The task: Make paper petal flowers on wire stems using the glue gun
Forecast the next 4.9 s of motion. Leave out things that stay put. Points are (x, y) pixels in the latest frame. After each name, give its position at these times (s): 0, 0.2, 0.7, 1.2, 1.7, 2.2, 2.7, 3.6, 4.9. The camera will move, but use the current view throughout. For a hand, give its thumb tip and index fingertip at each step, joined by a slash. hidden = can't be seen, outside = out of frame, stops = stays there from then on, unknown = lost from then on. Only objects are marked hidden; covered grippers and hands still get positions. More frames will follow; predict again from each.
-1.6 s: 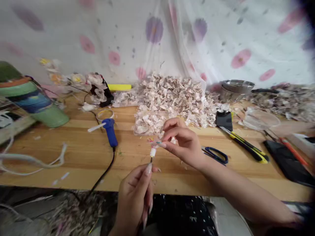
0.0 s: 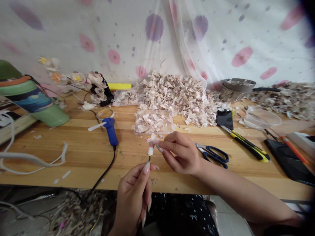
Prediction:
pink-centred paper flower on wire stem: (151, 150) (150, 150) (151, 150) (151, 151) (153, 162) (155, 167) (145, 149) (155, 149) (147, 146)
left hand: (150, 162)/(154, 167) (149, 162)/(154, 166) (150, 163)/(155, 167) (151, 166)/(155, 169) (150, 169)/(156, 188) (155, 172)/(156, 189) (146, 167)/(149, 172) (153, 165)/(158, 171) (148, 160)/(152, 165)
right hand: (163, 150)/(154, 145) (163, 150)/(153, 146) (164, 154)/(156, 151) (164, 159)/(155, 154) (171, 145)/(169, 151) (171, 148)/(172, 156) (153, 148)/(148, 146) (154, 148)/(151, 153) (152, 151)/(147, 156)

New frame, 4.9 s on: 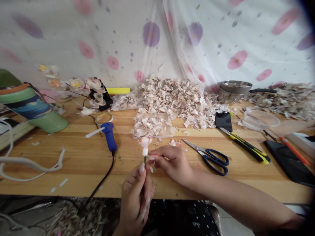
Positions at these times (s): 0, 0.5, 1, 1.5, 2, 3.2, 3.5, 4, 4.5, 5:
pink-centred paper flower on wire stem: (145, 151) (139, 150) (135, 148) (135, 150) (137, 148) stops
left hand: (146, 166)/(151, 170) (142, 164)/(146, 168) (137, 161)/(142, 165) (138, 162)/(143, 166) (140, 161)/(143, 164) (139, 160)/(143, 164) stops
right hand: (150, 156)/(146, 161) (152, 155)/(143, 159) (149, 158)/(145, 156) (161, 161)/(152, 163) (158, 167)/(160, 172) (156, 172)/(155, 176) (160, 171)/(157, 174) (157, 164)/(155, 170) (155, 157)/(149, 159) (152, 156)/(149, 158)

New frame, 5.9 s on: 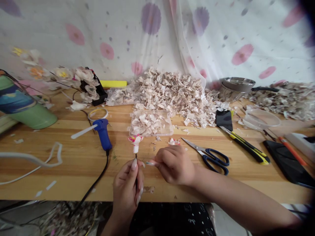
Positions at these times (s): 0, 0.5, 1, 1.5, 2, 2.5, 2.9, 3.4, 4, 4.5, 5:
right hand: (152, 160)/(157, 165) (150, 159)/(154, 165) (157, 172)/(164, 180) (157, 178)/(163, 185) (157, 183)/(152, 174) (148, 184)/(157, 178) (151, 191)/(158, 181) (152, 191)/(159, 185) (160, 187)/(156, 184) (157, 187)/(158, 187) (159, 187)/(159, 188)

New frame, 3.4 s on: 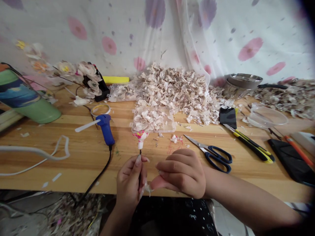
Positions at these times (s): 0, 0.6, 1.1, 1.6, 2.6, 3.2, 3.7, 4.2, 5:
pink-centred paper flower on wire stem: (141, 145) (140, 145) (140, 145) (140, 145) (141, 145) (141, 146) (141, 146) (143, 151) (150, 174)
left hand: (141, 158)/(145, 161) (142, 158)/(145, 161) (141, 158)/(145, 161) (141, 158)/(146, 162) (142, 158)/(146, 162) (141, 157)/(146, 162) (140, 158)/(146, 161) (142, 162)/(147, 171) (148, 179)/(147, 183)
right hand: (155, 185)/(162, 180) (163, 182)/(159, 179) (160, 181)/(161, 181) (162, 181)/(162, 183) (159, 177)/(150, 172) (162, 146)/(170, 144) (165, 148)/(162, 146) (143, 163)/(143, 152) (150, 184)/(146, 193)

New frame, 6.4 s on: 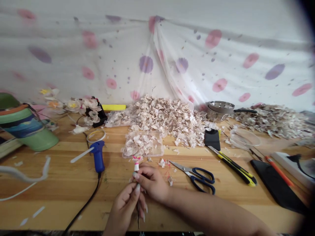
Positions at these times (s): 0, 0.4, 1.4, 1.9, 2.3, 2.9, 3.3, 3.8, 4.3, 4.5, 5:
pink-centred paper flower on wire stem: (136, 168) (136, 170) (137, 170) (138, 170) (137, 170) (124, 167) (120, 173) (113, 195) (97, 193) (92, 188) (116, 166)
blue hot glue gun: (98, 155) (98, 155) (98, 155) (98, 155) (98, 155) (98, 155) (98, 155) (96, 156) (106, 152) (123, 142) (152, 159)
right hand: (134, 175)/(136, 184) (134, 176)/(132, 185) (155, 138)/(156, 136) (152, 136)/(153, 134) (152, 131)/(153, 132) (141, 173)/(139, 172) (135, 162)/(135, 165) (90, 176)/(99, 170) (104, 163)/(106, 165) (114, 162)/(117, 161) (143, 165)/(144, 169)

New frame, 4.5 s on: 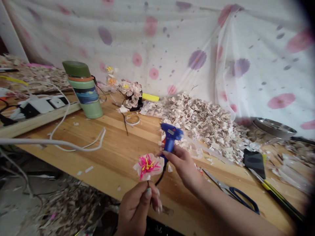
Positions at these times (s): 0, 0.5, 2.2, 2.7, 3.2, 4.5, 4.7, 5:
pink-centred paper flower on wire stem: (148, 170) (161, 156) hidden hidden (151, 152) (129, 168) (146, 172) (178, 160)
blue hot glue gun: (171, 135) (201, 162) hidden hidden (179, 153) (146, 143) stops
small white paper petal: (170, 168) (170, 168) hidden hidden hidden (172, 174) (173, 173) (192, 162)
left hand: (153, 187)/(158, 199) (165, 175)/(167, 186) unknown
right hand: (162, 151)/(161, 152) (190, 166)/(187, 169) unknown

